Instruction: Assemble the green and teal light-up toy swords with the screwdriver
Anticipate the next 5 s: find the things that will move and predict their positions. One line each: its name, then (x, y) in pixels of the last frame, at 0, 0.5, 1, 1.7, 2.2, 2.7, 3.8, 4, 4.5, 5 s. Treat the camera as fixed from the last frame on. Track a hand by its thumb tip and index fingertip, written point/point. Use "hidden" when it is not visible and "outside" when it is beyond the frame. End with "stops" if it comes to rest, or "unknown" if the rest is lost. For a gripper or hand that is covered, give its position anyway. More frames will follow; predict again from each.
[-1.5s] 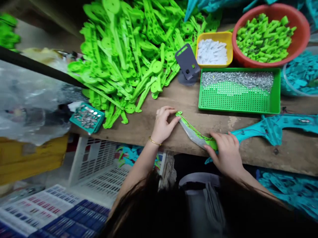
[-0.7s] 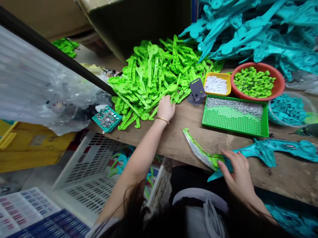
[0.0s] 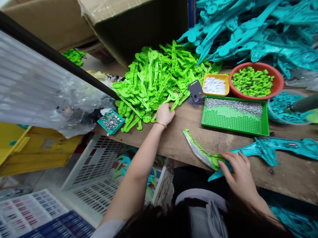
green arm cover with disc end: hidden hidden hidden hidden hidden (136, 70) (173, 57) (159, 87) (195, 146) (200, 148)
green arm half with disc end: (166, 102) (153, 93) (140, 84) hidden hidden hidden hidden hidden hidden hidden
green arm half with disc end: (151, 71) (151, 71) (151, 71) (155, 70) (144, 58) hidden hidden hidden hidden hidden
left hand: (173, 110)/(172, 109) (138, 101)/(143, 110) (149, 93)/(147, 92) (160, 84)/(154, 76) (151, 84)/(152, 80) (139, 77)/(138, 73) (157, 55)/(157, 55) (144, 82)/(144, 84) (183, 128)/(181, 131) (183, 128)/(181, 126)
right hand: (219, 164)/(219, 156) (216, 162)/(216, 155) (223, 162)/(222, 155) (220, 161)/(220, 153) (223, 164)/(223, 156) (218, 165)/(218, 157) (226, 161)/(223, 156) (217, 157)/(220, 143) (208, 166)/(207, 152) (212, 165)/(211, 154)

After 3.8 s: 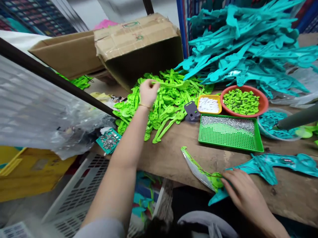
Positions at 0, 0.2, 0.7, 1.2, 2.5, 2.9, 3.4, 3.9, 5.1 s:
green arm half with clear blade: (199, 171) (197, 167) (197, 167) (197, 172) (200, 169) (200, 165) (199, 161) (200, 162) (196, 166)
green arm cover with disc end: (170, 85) (158, 112) (193, 166) (199, 167) (195, 166) (193, 166) (190, 164) (194, 164) (190, 165)
left hand: (157, 84)/(157, 84) (145, 110)/(144, 111) (181, 148)/(179, 150) (181, 147)/(179, 145) (193, 161)/(187, 155) (191, 160)/(187, 156) (202, 169)/(196, 166) (187, 151)/(185, 151) (190, 159)/(185, 156)
right hand: (225, 182)/(222, 176) (215, 178)/(216, 163) (207, 188)/(205, 172) (212, 186)/(211, 174) (199, 177)/(209, 176) (198, 177)/(207, 178) (198, 175)/(206, 179) (200, 175)/(206, 178) (193, 171)/(196, 174)

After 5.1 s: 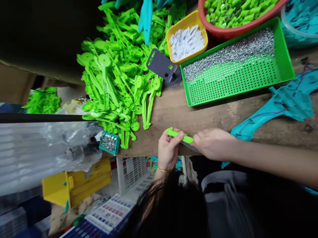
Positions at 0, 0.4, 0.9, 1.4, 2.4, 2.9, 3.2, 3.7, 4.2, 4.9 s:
teal toy sword body with wires: (291, 100) (291, 100) (291, 100) (275, 111) (306, 102) (310, 103) outside (311, 99) (313, 97) (314, 100)
green arm half with clear blade: (189, 143) (193, 143) (188, 135) (186, 141) (170, 165) (170, 160) (174, 166) (173, 164) stops
green arm cover with disc end: (188, 139) (193, 139) (188, 130) (188, 136) (169, 160) (169, 156) (173, 162) (172, 160) stops
left hand: (183, 134)/(178, 131) (183, 130)/(178, 126) (229, 155)/(219, 144) (222, 158)/(213, 151) (217, 157)/(207, 147) (211, 153)/(204, 152) (198, 163)/(190, 151) (196, 156)/(192, 151) (200, 156)/(195, 153) (188, 158)/(184, 153)
right hand: (192, 144)/(199, 143) (195, 137)/(203, 136) (197, 128)/(201, 123) (194, 129)/(198, 126) (221, 153)/(222, 147) (202, 160)/(203, 153) (202, 154)/(202, 148) (199, 153)/(198, 148) (198, 149)/(200, 149) (191, 152)/(192, 151)

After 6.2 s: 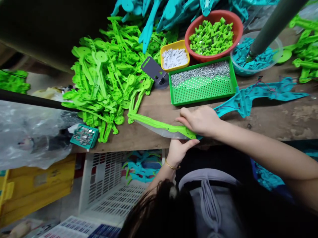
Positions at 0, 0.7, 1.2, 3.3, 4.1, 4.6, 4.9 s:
teal toy sword body with wires: (242, 101) (218, 123) (216, 123) (213, 128) (230, 129) stops
green arm half with clear blade: (162, 130) (157, 133) (167, 124) stops
green arm cover with disc end: (163, 126) (158, 130) (168, 122) stops
green hollow arm half with hooked tip: hidden hidden hidden (305, 34) (305, 34) (310, 38) outside
left hand: (197, 139)/(190, 129) (168, 143)/(163, 150) (212, 137)/(209, 125) (203, 135)/(206, 129) (314, 75)/(302, 80) outside outside
right hand: (175, 120)/(185, 116) (243, 108)/(239, 106) (241, 113)/(239, 113) unknown

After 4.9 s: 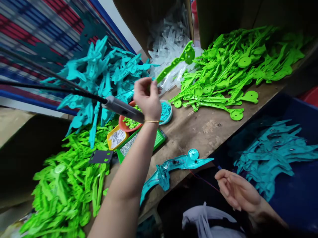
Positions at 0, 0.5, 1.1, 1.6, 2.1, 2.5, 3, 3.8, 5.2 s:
green hollow arm half with hooked tip: (173, 65) (197, 173) (200, 138) (196, 145) (197, 145) (197, 145) (204, 131) (204, 130) (200, 137)
left hand: (153, 79)/(150, 80) (199, 154)/(196, 140) (192, 161)/(191, 154) (194, 163)/(194, 154) (207, 186)/(210, 175) (197, 141)/(198, 143) (203, 136)/(204, 137) (202, 138)/(203, 139) (198, 141)/(200, 143)
right hand: (225, 177)/(217, 180) (195, 191)/(202, 184) (192, 141)/(200, 144) (213, 179)/(217, 188) (207, 165)/(199, 162) (208, 144)/(208, 137) (204, 125)/(206, 126) (211, 133)/(204, 128) (203, 143)/(200, 142)

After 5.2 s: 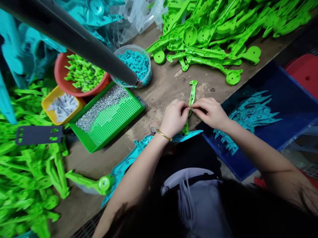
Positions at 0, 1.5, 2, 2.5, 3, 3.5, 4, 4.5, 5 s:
left hand: (188, 109)/(189, 111) (184, 120)/(188, 114) stops
right hand: (194, 110)/(190, 110) (191, 114)/(190, 114) (190, 113)/(191, 115) (189, 113)/(191, 114) (189, 113)/(191, 115) (189, 115)/(190, 117) (190, 115)/(188, 116) (196, 119)/(189, 115) (195, 110)/(189, 106)

